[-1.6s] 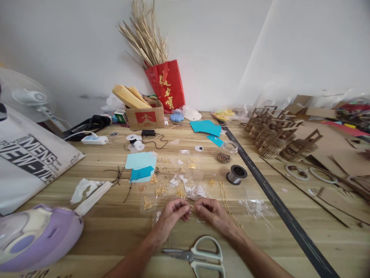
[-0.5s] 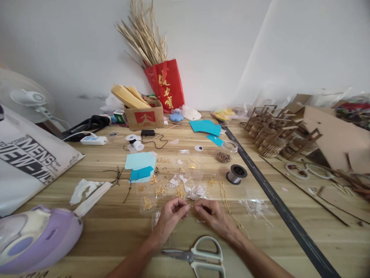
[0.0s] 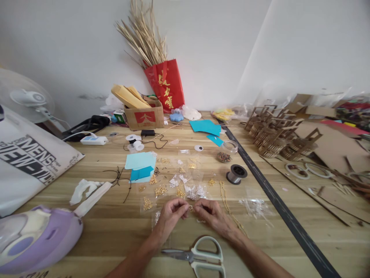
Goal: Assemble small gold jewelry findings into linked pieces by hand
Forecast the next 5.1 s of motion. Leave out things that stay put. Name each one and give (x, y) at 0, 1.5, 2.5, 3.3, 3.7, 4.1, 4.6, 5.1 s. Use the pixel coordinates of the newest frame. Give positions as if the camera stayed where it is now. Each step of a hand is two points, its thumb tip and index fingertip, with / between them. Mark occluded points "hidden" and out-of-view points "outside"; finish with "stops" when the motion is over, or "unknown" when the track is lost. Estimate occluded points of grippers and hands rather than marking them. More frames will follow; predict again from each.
small gold ring finding: (191, 207) (193, 210) (203, 195) (198, 202) stops
left hand: (191, 205)/(189, 211) (193, 210)/(191, 214) (192, 209)/(193, 213) (199, 205)/(197, 206) (198, 205)/(195, 208) stops
right hand: (194, 208)/(197, 218) (193, 211)/(196, 218) (205, 195)/(206, 200) (201, 201)/(201, 206) (198, 204)/(199, 210) (198, 204)/(197, 212) (198, 205)/(195, 208) (198, 205)/(195, 204)

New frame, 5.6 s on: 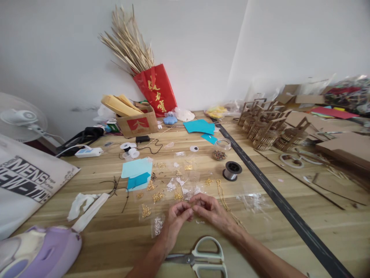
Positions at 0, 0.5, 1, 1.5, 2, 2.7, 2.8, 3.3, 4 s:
right hand: (193, 207)/(189, 204) (192, 207)/(191, 212) (191, 211)/(191, 215) (191, 210)/(193, 216) (194, 211)/(188, 211) (194, 206)/(194, 211) stops

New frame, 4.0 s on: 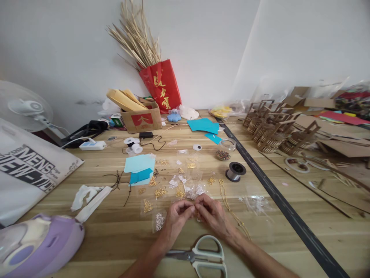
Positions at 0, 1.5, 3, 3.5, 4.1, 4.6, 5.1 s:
left hand: (197, 208)/(196, 212) (199, 214)/(196, 215) (196, 212)/(198, 214) (198, 214)/(199, 214) (199, 215)/(197, 216) (200, 215)/(195, 215) (198, 218)/(197, 215)
right hand: (195, 204)/(196, 211) (195, 207)/(195, 213) (197, 207)/(196, 214) (197, 209)/(194, 214) (197, 211)/(194, 216) (198, 216)/(193, 215) (198, 215)/(193, 217)

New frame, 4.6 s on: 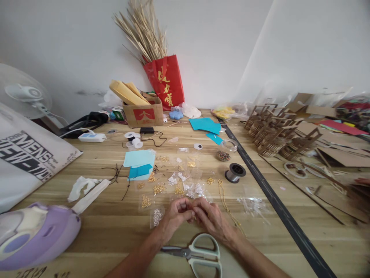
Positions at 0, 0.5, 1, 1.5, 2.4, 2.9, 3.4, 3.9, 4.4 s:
right hand: (197, 214)/(191, 213) (197, 213)/(192, 214) (199, 209)/(192, 212) (201, 215)/(193, 213) (199, 212)/(192, 213) (197, 207)/(194, 211) stops

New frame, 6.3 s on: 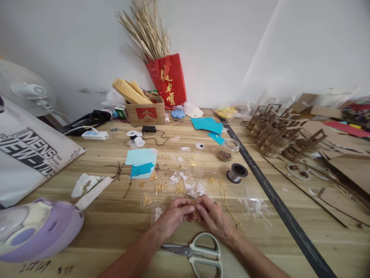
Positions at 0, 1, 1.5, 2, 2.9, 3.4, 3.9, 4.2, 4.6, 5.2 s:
left hand: (196, 209)/(198, 209) (196, 207)/(197, 210) (197, 211)/(199, 211) (198, 212)/(198, 213) (197, 209)/(196, 212) (196, 207)/(195, 212) (196, 207)/(196, 212) (197, 211)/(198, 212) (198, 217)/(198, 212) (199, 217)/(198, 213)

